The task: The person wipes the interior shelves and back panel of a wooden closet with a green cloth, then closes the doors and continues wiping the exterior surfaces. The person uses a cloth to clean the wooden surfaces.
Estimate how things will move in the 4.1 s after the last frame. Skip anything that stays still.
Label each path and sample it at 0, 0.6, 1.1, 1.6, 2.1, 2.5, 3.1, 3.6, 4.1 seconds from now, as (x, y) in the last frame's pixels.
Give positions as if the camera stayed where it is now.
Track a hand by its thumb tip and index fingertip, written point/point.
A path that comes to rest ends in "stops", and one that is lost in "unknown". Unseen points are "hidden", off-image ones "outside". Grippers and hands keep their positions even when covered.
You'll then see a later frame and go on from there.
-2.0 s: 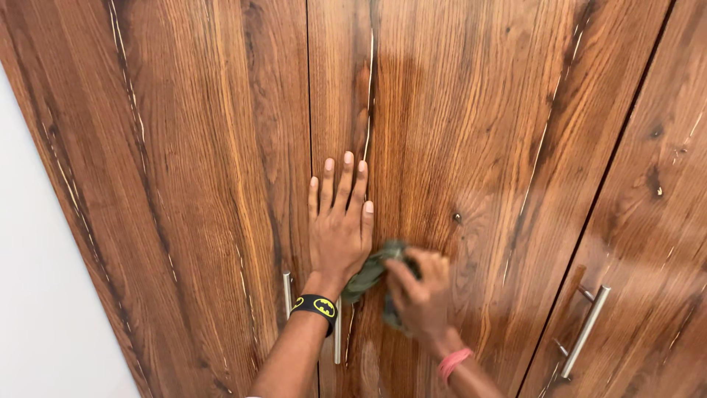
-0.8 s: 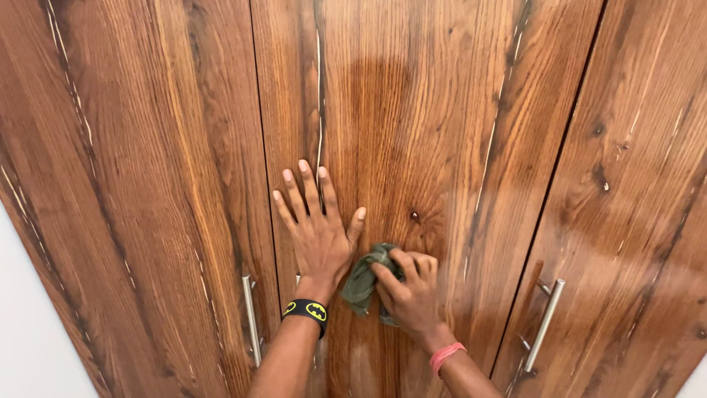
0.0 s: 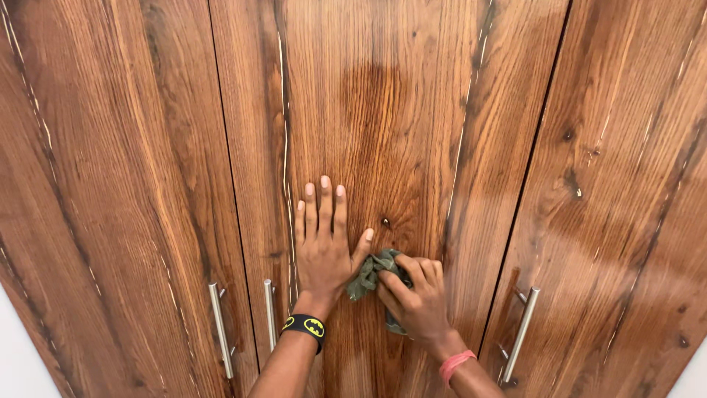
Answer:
green cloth: (382, 283) (402, 287) (446, 247) (430, 281) (418, 288) (464, 267) (455, 269) (403, 300) (404, 293)
left hand: (369, 229)/(337, 188) (373, 233)/(365, 200) (384, 238)/(364, 203) stops
right hand: (381, 286)/(385, 272) (401, 281)/(407, 269) (446, 239)/(454, 223) (443, 279)/(437, 268) (430, 291)/(421, 274) (476, 267)/(473, 246) (469, 269)/(463, 248) (423, 301)/(406, 285) (426, 296)/(412, 276)

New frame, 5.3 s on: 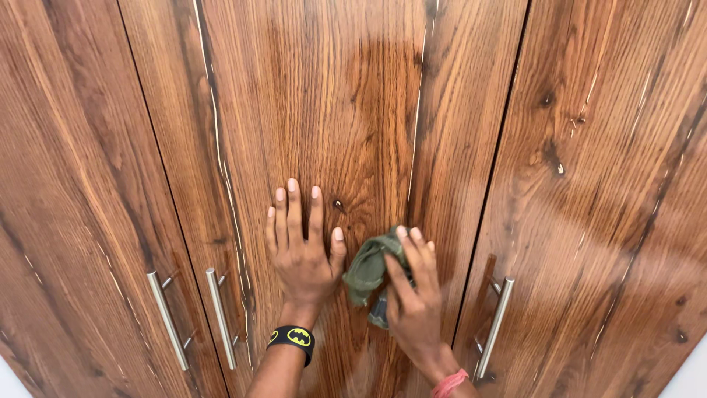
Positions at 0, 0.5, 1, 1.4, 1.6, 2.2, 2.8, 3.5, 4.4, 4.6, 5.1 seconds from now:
green cloth: (374, 272) (383, 261) (417, 253) (345, 279) (369, 272) (375, 269) (351, 282) (324, 283) (255, 292) (244, 287) (244, 328)
left hand: (335, 228)/(313, 189) (335, 227)/(313, 189) (336, 227)/(315, 189) (327, 226)/(318, 191) (325, 229)/(318, 193) (326, 234)/(318, 199) (323, 236)/(316, 201) (296, 247)/(305, 207) (211, 244)/(209, 212) (207, 252)/(211, 217) (206, 263)/(208, 221)
right hand: (398, 276)/(387, 251) (403, 263)/(396, 236) (427, 254)/(430, 225) (367, 281)/(358, 257) (391, 269)/(382, 247) (398, 264)/(387, 245) (376, 279)/(363, 262) (341, 288)/(333, 261) (266, 289)/(256, 279) (251, 286)/(243, 271) (255, 320)/(244, 308)

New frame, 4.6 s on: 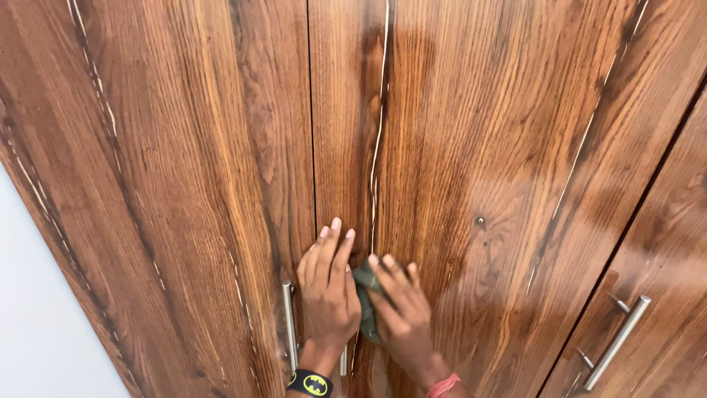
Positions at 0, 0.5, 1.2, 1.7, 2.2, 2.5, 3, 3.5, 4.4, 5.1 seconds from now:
green cloth: (369, 298) (368, 338) (366, 365) (345, 316) (296, 292) (335, 280) (323, 329) (321, 325) (319, 356) (383, 318)
left hand: (342, 264)/(347, 231) (342, 275)/(347, 235) (337, 283)/(342, 259) (336, 319)/(322, 284) (279, 308)/(268, 275) (342, 304)/(343, 270) (322, 345)/(323, 314) (323, 342)/(327, 311) (319, 372)/(321, 338) (387, 350)/(385, 312)
right hand: (375, 297)/(367, 283) (376, 330)/(366, 318) (372, 345)/(359, 337) (340, 314)/(333, 302) (356, 308)/(348, 286) (352, 314)/(351, 285) (354, 322)/(354, 281) (371, 338)/(365, 302) (405, 353)/(393, 326) (396, 338)/(394, 308)

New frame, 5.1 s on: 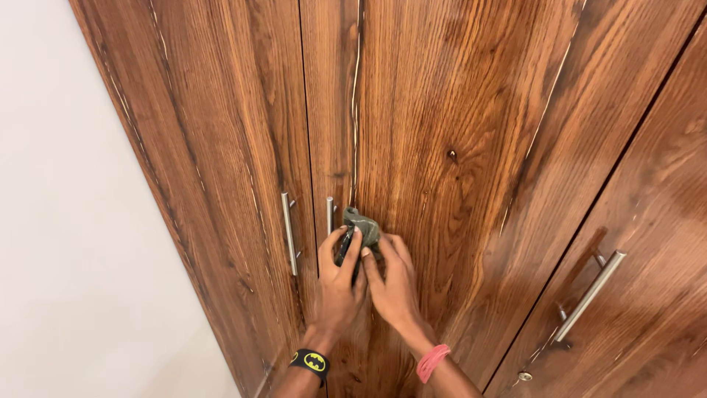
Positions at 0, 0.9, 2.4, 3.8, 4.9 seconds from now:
green cloth: (359, 235) (348, 226) (433, 259) (427, 251) (521, 276)
left hand: (361, 264)/(360, 229) (333, 225)/(331, 202) (354, 225)/(331, 200) (373, 230)/(350, 199) (406, 242)/(389, 209)
right hand: (366, 252)/(372, 231) (336, 252)/(348, 213) (430, 274)/(434, 245) (433, 272)/(432, 241) (505, 285)/(559, 264)

